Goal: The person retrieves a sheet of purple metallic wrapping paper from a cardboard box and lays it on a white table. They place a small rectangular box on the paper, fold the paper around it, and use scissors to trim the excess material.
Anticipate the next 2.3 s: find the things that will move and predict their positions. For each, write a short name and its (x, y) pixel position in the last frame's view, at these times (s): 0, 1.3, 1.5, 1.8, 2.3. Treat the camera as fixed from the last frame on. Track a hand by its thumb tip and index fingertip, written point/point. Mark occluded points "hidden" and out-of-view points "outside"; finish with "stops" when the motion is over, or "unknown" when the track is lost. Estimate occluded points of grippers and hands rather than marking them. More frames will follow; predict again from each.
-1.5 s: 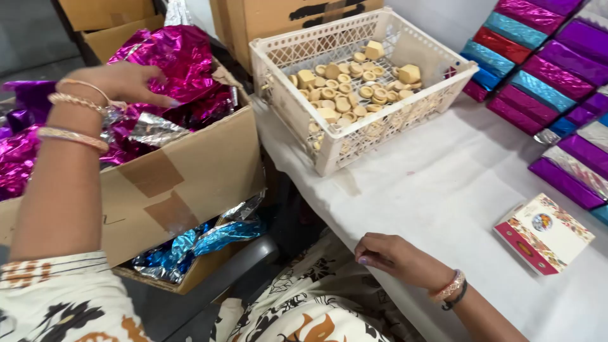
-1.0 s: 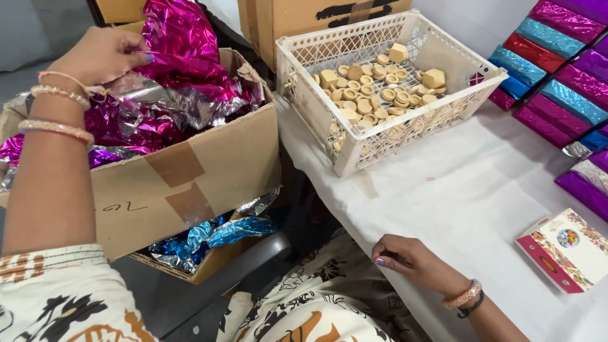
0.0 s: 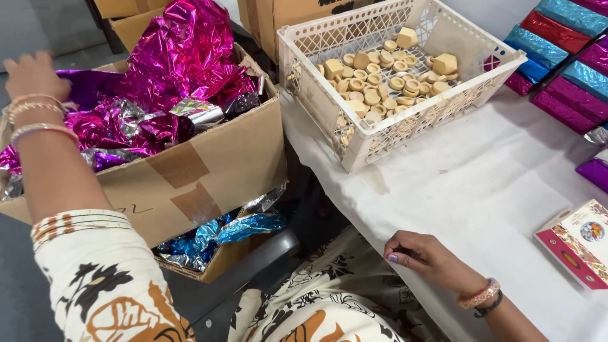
purple metallic wrapping sheet: (87, 85) (114, 13) (88, 11) (94, 19) (115, 43)
left hand: (62, 75)/(45, 56) outside outside (132, 2)/outside (217, 73)/(220, 61)
right hand: (389, 257)/(390, 257) (388, 260)/(388, 260) (387, 254)/(386, 250) (348, 187)/(346, 169) (224, 76)/(199, 23)

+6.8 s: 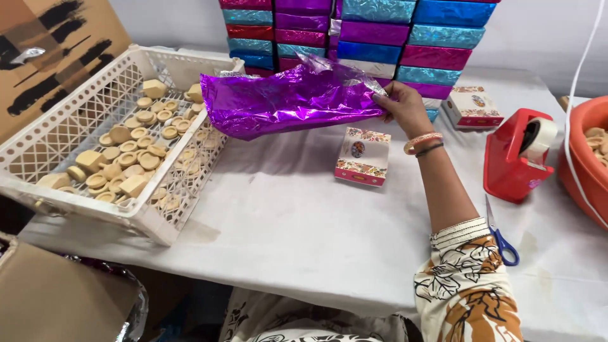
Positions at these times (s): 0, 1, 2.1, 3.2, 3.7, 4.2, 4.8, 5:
purple metallic wrapping sheet: (290, 100) (318, 115) (369, 57) (370, 70) (371, 66) (382, 68) (377, 87) (380, 77)
left hand: (26, 131)/(25, 125) (312, 97)/(298, 68) (300, 58)/(303, 48) (283, 36)/(284, 41) (278, 33)/(284, 38) (318, 60)/(316, 58) (348, 105)/(355, 69) (334, 81)/(334, 50)
right hand: (375, 96)/(379, 97) (402, 112)/(400, 117) (426, 65)/(429, 63) (482, 51)/(482, 59) (486, 53)/(486, 62) (480, 68)/(494, 65) (405, 75)/(416, 60) (431, 55)/(451, 45)

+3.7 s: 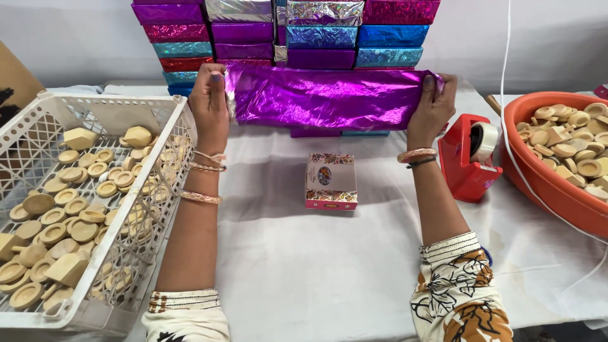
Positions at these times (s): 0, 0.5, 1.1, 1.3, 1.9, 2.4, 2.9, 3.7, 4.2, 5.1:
purple metallic wrapping sheet: (325, 97) (336, 96) (337, 122) (338, 111) (334, 103) (311, 94) (239, 92) (249, 144) (269, 130) (273, 67)
left hand: (220, 74)/(228, 77) (270, 96)/(267, 95) (311, 145)/(313, 108) (291, 120)/(287, 89) (294, 117)/(289, 97) (279, 99)/(275, 80) (285, 130)/(295, 119) (286, 140)/(301, 121) (274, 131)/(282, 92) (251, 83)/(248, 59)
right hand: (430, 75)/(431, 82) (425, 86)/(436, 83) (362, 106)/(370, 90) (385, 85)/(402, 74) (388, 79)/(394, 72) (373, 87)/(373, 77) (333, 115)/(325, 93) (311, 144)/(314, 131) (325, 151)/(327, 128) (356, 112)/(359, 106)

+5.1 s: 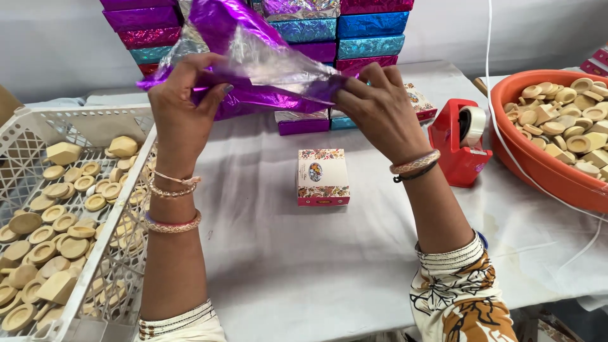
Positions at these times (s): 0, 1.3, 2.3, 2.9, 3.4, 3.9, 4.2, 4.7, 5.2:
purple metallic wrapping sheet: (249, 66) (222, 99) (222, 84) (201, 117) (268, 124) (276, 122) (272, 118) (299, 69) (313, 146)
left hand: (228, 85)/(221, 60) (285, 103)/(293, 82) (268, 108)/(280, 105) (297, 121)/(293, 107) (263, 140)/(252, 124) (261, 109)/(253, 100) (247, 92)/(234, 84) (236, 129)/(225, 83) (238, 124)/(232, 94)
right hand: (339, 106)/(342, 100) (328, 127)/(315, 120) (316, 137)/(311, 127) (313, 137)/(315, 122) (329, 117)/(346, 108) (348, 112)/(353, 106) (343, 128)/(334, 100) (381, 73)/(374, 66) (389, 118)/(385, 121)

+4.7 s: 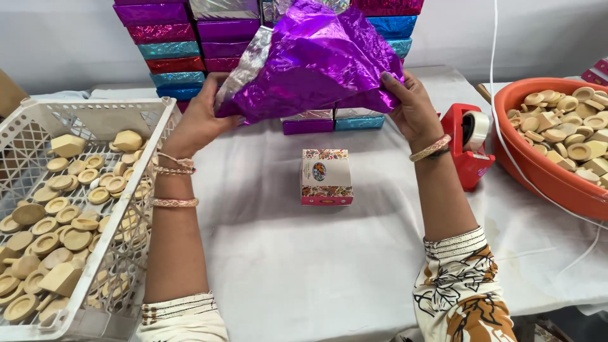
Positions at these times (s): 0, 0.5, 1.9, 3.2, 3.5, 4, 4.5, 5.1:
purple metallic wrapping sheet: (309, 66) (318, 145) (307, 169) (302, 181) (308, 164) (323, 158) (331, 126) (312, 91)
left hand: (245, 123)/(236, 77) (245, 119)/(240, 90) (350, 193)/(352, 158) (313, 172)/(316, 148) (259, 159)/(255, 141) (317, 152)/(315, 138) (301, 165)/(301, 141) (226, 87)/(217, 86)
right hand: (389, 73)/(382, 66) (394, 119)/(390, 122) (394, 158)/(386, 156) (376, 172)/(370, 167) (377, 175)/(370, 170) (382, 173)/(376, 167) (394, 147)/(390, 140) (409, 91)/(409, 86)

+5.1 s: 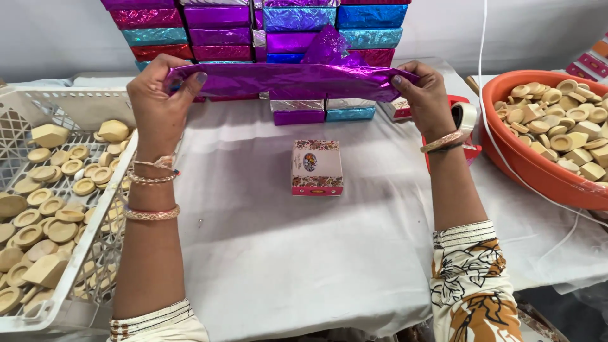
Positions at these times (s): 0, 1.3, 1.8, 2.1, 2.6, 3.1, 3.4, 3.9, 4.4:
purple metallic wrapping sheet: (296, 78) (283, 139) (285, 161) (290, 158) (278, 172) (288, 179) (291, 177) (295, 177) (297, 178)
left hand: (206, 72)/(197, 72) (315, 189)/(319, 181) (325, 205)/(329, 195) (331, 220)/(339, 196) (324, 201)/(337, 178) stops
right hand: (395, 79)/(395, 75) (358, 161)/(365, 151) (348, 136)/(347, 128) (361, 140)/(360, 130) (305, 142)/(295, 124) (297, 140)/(289, 133) (306, 135)/(309, 129) (310, 134)/(311, 128) (305, 129)/(307, 126)

